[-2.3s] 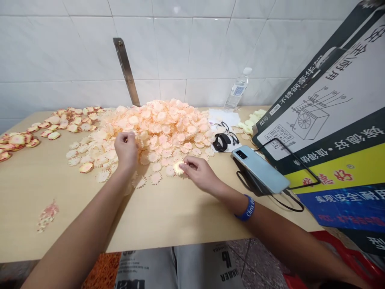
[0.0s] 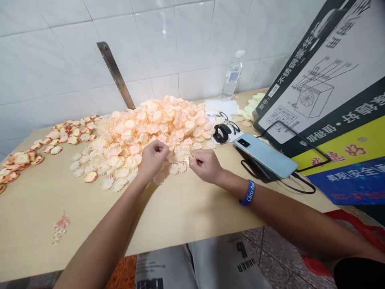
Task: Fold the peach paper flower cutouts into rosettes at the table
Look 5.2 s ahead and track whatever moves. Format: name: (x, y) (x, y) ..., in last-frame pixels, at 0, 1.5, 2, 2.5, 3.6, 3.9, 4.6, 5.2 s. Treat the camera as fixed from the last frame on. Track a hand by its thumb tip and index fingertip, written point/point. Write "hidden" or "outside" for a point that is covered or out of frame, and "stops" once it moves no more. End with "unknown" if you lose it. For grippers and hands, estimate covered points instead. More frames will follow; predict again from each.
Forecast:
left hand: (171, 150)/(168, 154) (177, 155)/(180, 157) (178, 155)/(182, 156) (173, 155)/(173, 159) (181, 155)/(181, 158) (181, 156)/(182, 159) (159, 149)/(159, 152) (173, 149)/(174, 154)
right hand: (188, 157)/(200, 164) (182, 155)/(191, 163) (183, 154)/(190, 162) (182, 157)/(192, 163) (184, 154)/(192, 160) (184, 155)/(189, 163) (185, 160)/(197, 166) (184, 156)/(193, 164)

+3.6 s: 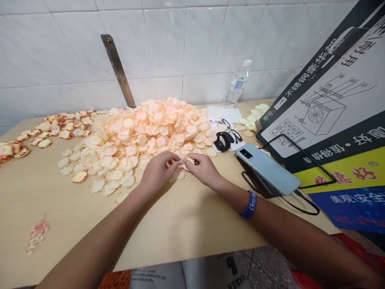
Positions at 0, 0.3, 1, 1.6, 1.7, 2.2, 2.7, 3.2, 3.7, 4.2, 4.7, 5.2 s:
pale yellow-peach stack of flower cutouts: (182, 164) (184, 167) (185, 171) (184, 166) (184, 166) (183, 169) (183, 170) (182, 169) (187, 160) (185, 163) (187, 162) (188, 166)
left hand: (181, 161)/(180, 164) (181, 162)/(182, 165) (158, 152)/(157, 155) (173, 154)/(174, 160) (178, 158)/(180, 159) (180, 165)/(179, 169) (178, 163)/(177, 168) (177, 162)/(176, 167) (153, 141)/(155, 148) (169, 150)/(171, 151) (168, 188)/(169, 190) (144, 213)/(147, 215)
right hand: (184, 160)/(192, 167) (184, 162)/(189, 170) (185, 167)/(197, 174) (184, 162)/(193, 172) (184, 162)/(193, 172) (182, 166)/(191, 174) (183, 165)/(190, 175) (181, 165)/(190, 174) (187, 159)/(198, 168) (185, 160)/(195, 172) (187, 160)/(196, 171) (187, 165)/(196, 175)

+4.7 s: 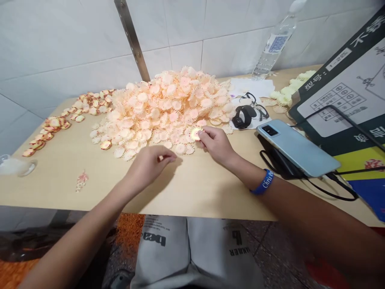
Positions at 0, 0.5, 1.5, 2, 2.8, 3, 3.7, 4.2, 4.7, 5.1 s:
left hand: (176, 156)/(177, 159) (154, 175)/(157, 178) (199, 141)/(200, 137) (173, 120)/(173, 127) (196, 136)/(195, 137) (190, 132)/(189, 138) (194, 134)/(185, 139) (164, 111)/(158, 114) (183, 124)/(180, 119) (192, 134)/(194, 135)
right hand: (197, 132)/(205, 143) (196, 136)/(206, 147) (191, 134)/(198, 141) (195, 129)/(204, 138) (194, 127)/(203, 138) (191, 131)/(198, 138) (193, 132)/(196, 141) (200, 124)/(204, 135) (196, 127)/(200, 137) (193, 130)/(197, 141)

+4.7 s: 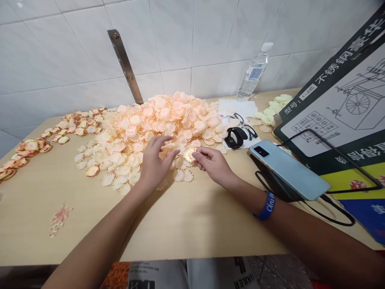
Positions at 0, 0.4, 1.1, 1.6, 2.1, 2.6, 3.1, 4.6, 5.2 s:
pale yellow-peach stack of flower cutouts: (189, 154) (189, 160) (190, 156) (195, 149) (189, 160) (195, 155) (188, 161) (186, 157) (184, 157)
left hand: (179, 150)/(176, 144) (188, 159)/(191, 160) (186, 158)/(177, 161) (168, 145)/(162, 140) (172, 149)/(173, 154) (175, 149)/(178, 148) (188, 156)/(186, 161) (185, 154)/(181, 159) (171, 145)/(168, 151)
right hand: (192, 152)/(197, 162) (189, 155)/(193, 165) (189, 154)/(195, 164) (196, 147)/(202, 157) (190, 154)/(199, 165) (193, 150)/(198, 156) (187, 155)/(193, 162) stops

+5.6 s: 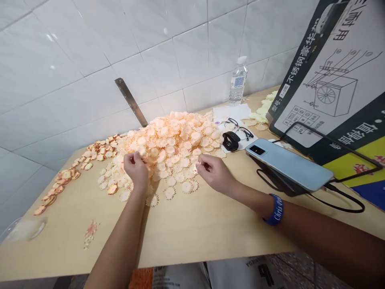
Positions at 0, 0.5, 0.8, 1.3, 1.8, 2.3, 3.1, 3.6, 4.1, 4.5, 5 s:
pale yellow-peach stack of flower cutouts: (196, 166) (190, 165) (189, 166) (186, 168) (194, 158) (192, 164) (189, 170) (191, 163) (192, 166) (190, 170) (192, 162)
left hand: (144, 153)/(146, 158) (172, 156)/(171, 155) (182, 161)/(175, 168) (188, 168)/(182, 169) (161, 153)/(161, 152) (191, 168)/(190, 167) (187, 167)/(190, 170) (157, 154)/(156, 153) (185, 166)/(189, 166) (170, 160)/(172, 165) (171, 157)/(166, 157)
right hand: (193, 165)/(205, 171) (189, 162)/(194, 163) (189, 166)/(192, 163) (191, 169)/(187, 168) (195, 159)/(193, 156) (188, 162)/(198, 166) (186, 166)/(194, 171) (189, 162)/(195, 166) (186, 168)/(195, 170) (187, 168)/(196, 170) (190, 162)/(193, 160)

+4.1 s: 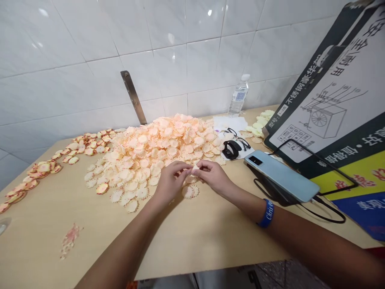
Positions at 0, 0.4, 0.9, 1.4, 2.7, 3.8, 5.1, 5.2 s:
pale yellow-peach stack of flower cutouts: (194, 169) (192, 173) (194, 165) (197, 153) hidden hidden hidden hidden
red-edged yellow stack of flower cutouts: (102, 188) (102, 188) (102, 188) (102, 188) (79, 207) (202, 169) hidden hidden
left hand: (188, 169)/(191, 169) (172, 161)/(173, 166) (175, 157)/(169, 157) (170, 157)/(170, 160) (96, 200)/(93, 202) (200, 177)/(205, 158) (202, 187)/(203, 158) (201, 183)/(206, 160)
right hand: (189, 170)/(196, 174) (190, 170)/(198, 174) (193, 165)/(194, 163) (198, 162)/(195, 147) (199, 172)/(190, 169) (198, 173)/(192, 173) (191, 176)/(190, 181) (192, 177)/(190, 182)

